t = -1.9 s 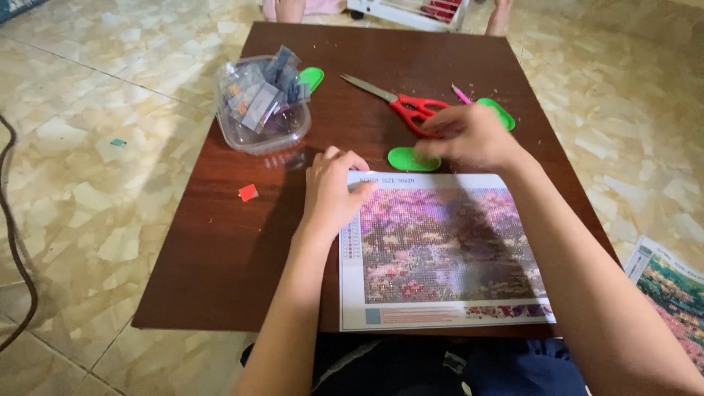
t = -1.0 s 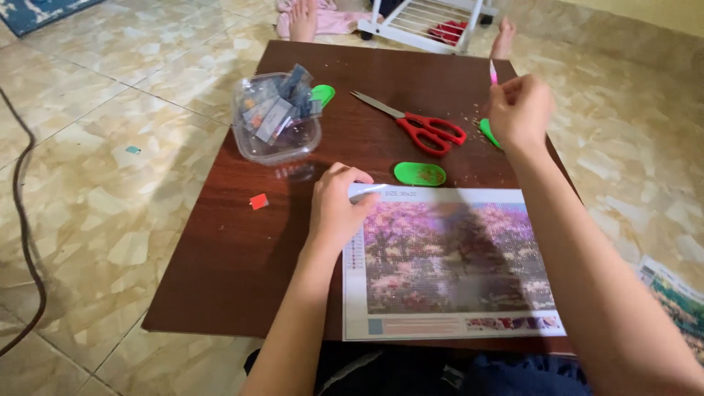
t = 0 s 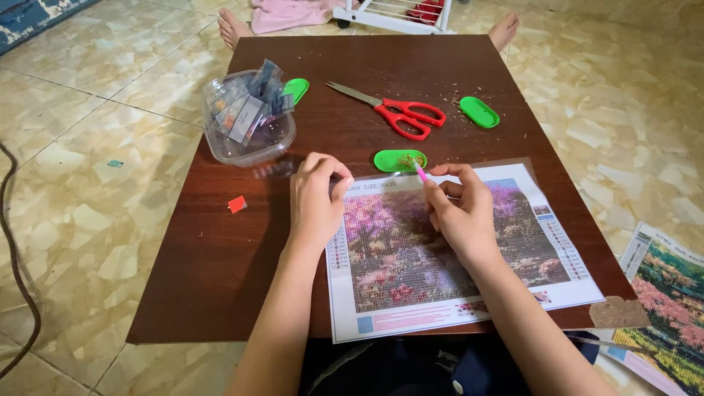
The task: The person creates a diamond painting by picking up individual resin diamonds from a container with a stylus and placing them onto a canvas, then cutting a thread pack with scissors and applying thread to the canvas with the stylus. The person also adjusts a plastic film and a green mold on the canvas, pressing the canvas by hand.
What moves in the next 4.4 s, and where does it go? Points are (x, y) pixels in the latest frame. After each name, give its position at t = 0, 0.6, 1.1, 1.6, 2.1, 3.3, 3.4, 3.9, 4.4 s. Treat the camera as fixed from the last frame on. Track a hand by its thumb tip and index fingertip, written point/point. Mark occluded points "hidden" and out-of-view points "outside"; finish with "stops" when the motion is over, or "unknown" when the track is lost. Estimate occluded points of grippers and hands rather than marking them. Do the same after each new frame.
pink stylus pen: (424, 176) (516, 166) (454, 199) (461, 210) (460, 207) (454, 214) stops
clear plastic cover film: (454, 234) (458, 235) (465, 269) stops
left hand: (350, 180)/(347, 181) (369, 220)/(367, 217) (381, 246)/(379, 235) (389, 208)/(384, 183) (388, 207)/(388, 187) stops
right hand: (432, 183)/(432, 174) (521, 160)/(505, 149) (438, 212)/(450, 190) (444, 220)/(455, 202) (445, 217)/(454, 201) (455, 222)/(445, 204) (456, 222)/(446, 203) (461, 220)/(452, 201) (452, 215)/(448, 201)

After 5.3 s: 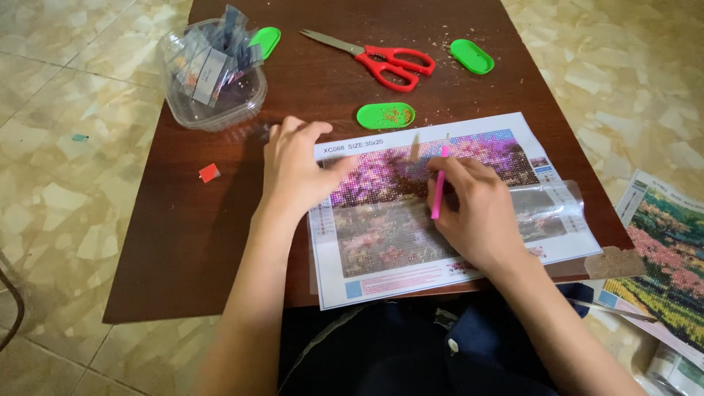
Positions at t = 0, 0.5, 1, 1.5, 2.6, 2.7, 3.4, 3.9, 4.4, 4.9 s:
pink stylus pen: (440, 181) (417, 110) (439, 102) (433, 118) (430, 93) (436, 90) (431, 92) (421, 94) (415, 100) (442, 94)
green tray with resin diamonds: (385, 116) (385, 116) (385, 116) (385, 116) (385, 116) (385, 116) (385, 116) (385, 116) (383, 119) (405, 111)
left hand: (350, 165)/(330, 132) (340, 160)/(332, 135) (333, 160)/(335, 150) (337, 158)/(336, 146) (336, 159)/(335, 145) (336, 159)/(335, 145) (336, 159)/(335, 145) (336, 158)/(335, 145) (336, 159)/(335, 145) (336, 152)/(340, 146)
right hand: (434, 184)/(427, 171) (397, 143)/(405, 105) (437, 109)/(432, 107) (434, 128)/(418, 116) (416, 103)/(416, 88) (422, 102)/(420, 83) (418, 115)/(418, 87) (404, 115)/(404, 89) (398, 135)/(402, 97) (423, 131)/(427, 89)

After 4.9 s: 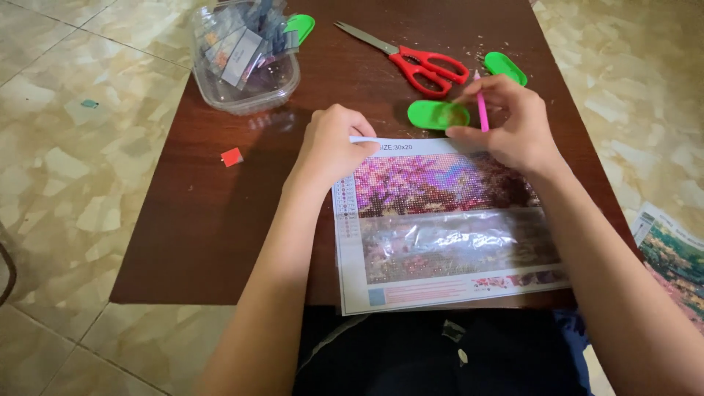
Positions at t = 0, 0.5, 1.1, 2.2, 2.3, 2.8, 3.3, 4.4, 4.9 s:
pink stylus pen: (482, 103) (539, 116) (495, 135) (470, 123) (440, 128) (428, 119) (408, 133) (406, 136) (453, 125)
diamond painting canvas: (466, 220) (453, 203) (445, 176) (440, 173) stops
green tray with resin diamonds: (438, 116) (487, 121) (447, 143) (425, 135) (400, 142) (355, 156) (355, 157) (353, 157) (344, 152)
left hand: (367, 148)/(371, 143) (362, 131)/(367, 125) (395, 154)/(370, 123) (388, 192)/(348, 133) (389, 193)/(346, 135) (374, 173)/(351, 137) (360, 165)/(354, 138) (358, 164)/(352, 140) (348, 161)/(339, 138)
right hand: (457, 139)/(468, 96) (501, 147)/(530, 104) (458, 166)/(481, 122) (443, 161)/(453, 115) (419, 164)/(421, 118) (394, 125)/(391, 109) (389, 135)/(384, 140) (387, 134)/(385, 140) (434, 120)/(426, 127)

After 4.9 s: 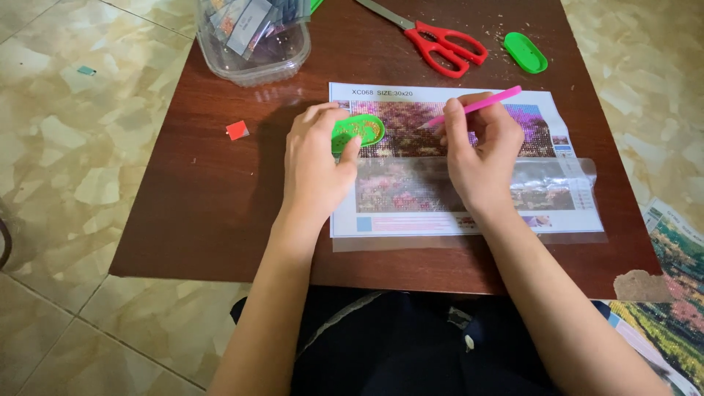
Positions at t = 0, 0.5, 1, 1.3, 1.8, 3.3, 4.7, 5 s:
pink stylus pen: (475, 107) (455, 111) (442, 115) (440, 105) (410, 115) (427, 106) (448, 115) (448, 116)
right hand: (456, 100)/(445, 108) (437, 105)/(428, 111) (423, 113)/(420, 120) (419, 104)/(410, 109) (390, 112)/(387, 120) (404, 104)/(398, 109) (431, 111)/(423, 120) (430, 110)/(423, 118)

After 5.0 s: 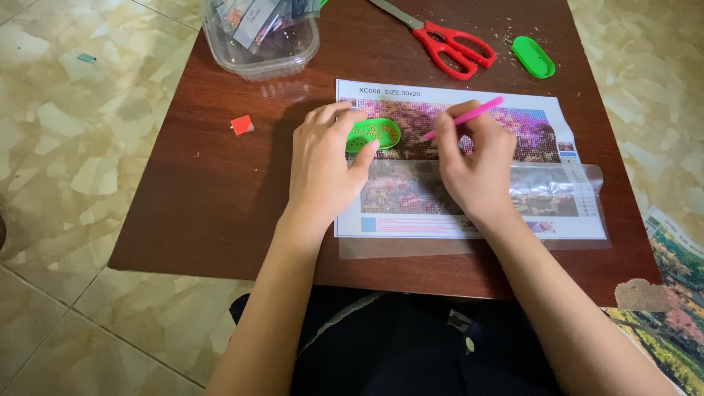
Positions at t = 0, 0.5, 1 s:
pink stylus pen: (463, 118) (437, 162) (476, 155)
right hand: (445, 112)/(437, 119) (421, 149)/(409, 146) (450, 136)/(437, 129)

